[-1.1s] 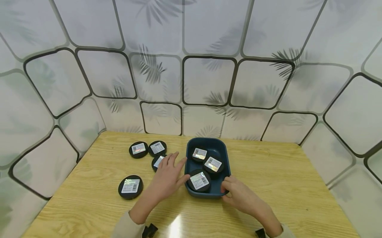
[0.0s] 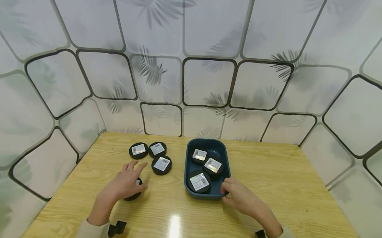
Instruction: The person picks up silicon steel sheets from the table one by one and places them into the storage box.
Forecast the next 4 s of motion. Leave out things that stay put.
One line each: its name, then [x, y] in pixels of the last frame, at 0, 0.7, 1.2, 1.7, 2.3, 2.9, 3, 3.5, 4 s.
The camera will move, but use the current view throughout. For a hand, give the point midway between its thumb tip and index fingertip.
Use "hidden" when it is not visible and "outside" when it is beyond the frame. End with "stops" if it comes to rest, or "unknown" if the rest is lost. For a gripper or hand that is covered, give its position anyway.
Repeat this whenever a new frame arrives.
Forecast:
black round silicon steel sheet with label: [133, 190] [133, 187] [132, 187] [133, 186] [139, 182] [144, 175] [144, 174] [149, 169] [150, 167]
left hand: [148, 174] [140, 187] [140, 188] [141, 186] [146, 181] [149, 175] [150, 174] [154, 170] [155, 167]

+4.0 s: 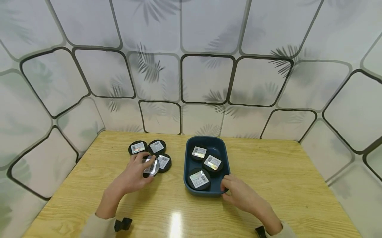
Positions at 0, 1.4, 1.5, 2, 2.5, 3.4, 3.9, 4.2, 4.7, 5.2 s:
black round silicon steel sheet with label: [149, 166] [169, 158] [169, 159] [174, 160] [175, 159] [182, 156] [184, 155] [188, 153] [192, 152] [198, 150]
left hand: [155, 166] [175, 159] [175, 159] [179, 160] [181, 160] [187, 157] [190, 155] [192, 154] [197, 152] [201, 151]

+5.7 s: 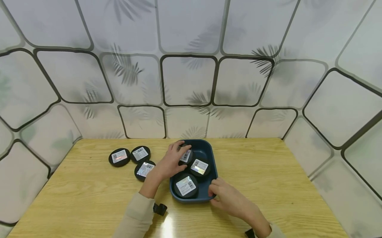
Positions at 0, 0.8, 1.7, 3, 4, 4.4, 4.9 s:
left hand: [189, 156] [190, 155] [191, 156] [187, 157] [176, 165] [166, 163] [160, 162]

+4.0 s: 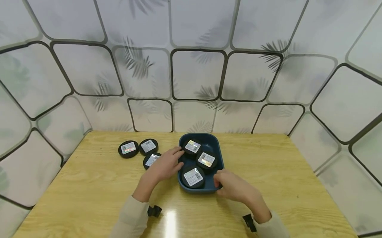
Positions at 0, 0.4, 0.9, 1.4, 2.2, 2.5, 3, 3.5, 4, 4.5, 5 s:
left hand: [184, 157] [175, 155] [169, 154] [169, 153] [170, 154] [165, 153] [163, 158] [160, 161] [161, 163] [164, 165] [164, 167]

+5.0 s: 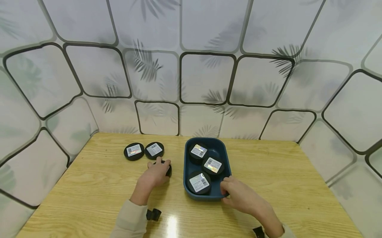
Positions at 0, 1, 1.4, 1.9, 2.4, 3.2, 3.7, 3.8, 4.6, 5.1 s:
black round silicon steel sheet with label: [162, 169] [164, 169] [166, 166] [170, 165] [176, 166] [189, 171] [197, 175] [198, 175] [201, 178] [201, 178]
left hand: [169, 170] [172, 170] [174, 166] [178, 164] [186, 166] [196, 173] [203, 175] [203, 176] [207, 179] [208, 180]

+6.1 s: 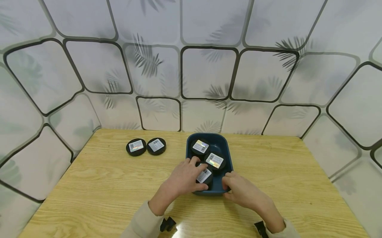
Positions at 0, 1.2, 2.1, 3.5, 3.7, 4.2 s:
left hand: [207, 175] [207, 175] [199, 159] [135, 139] [133, 144] [132, 148]

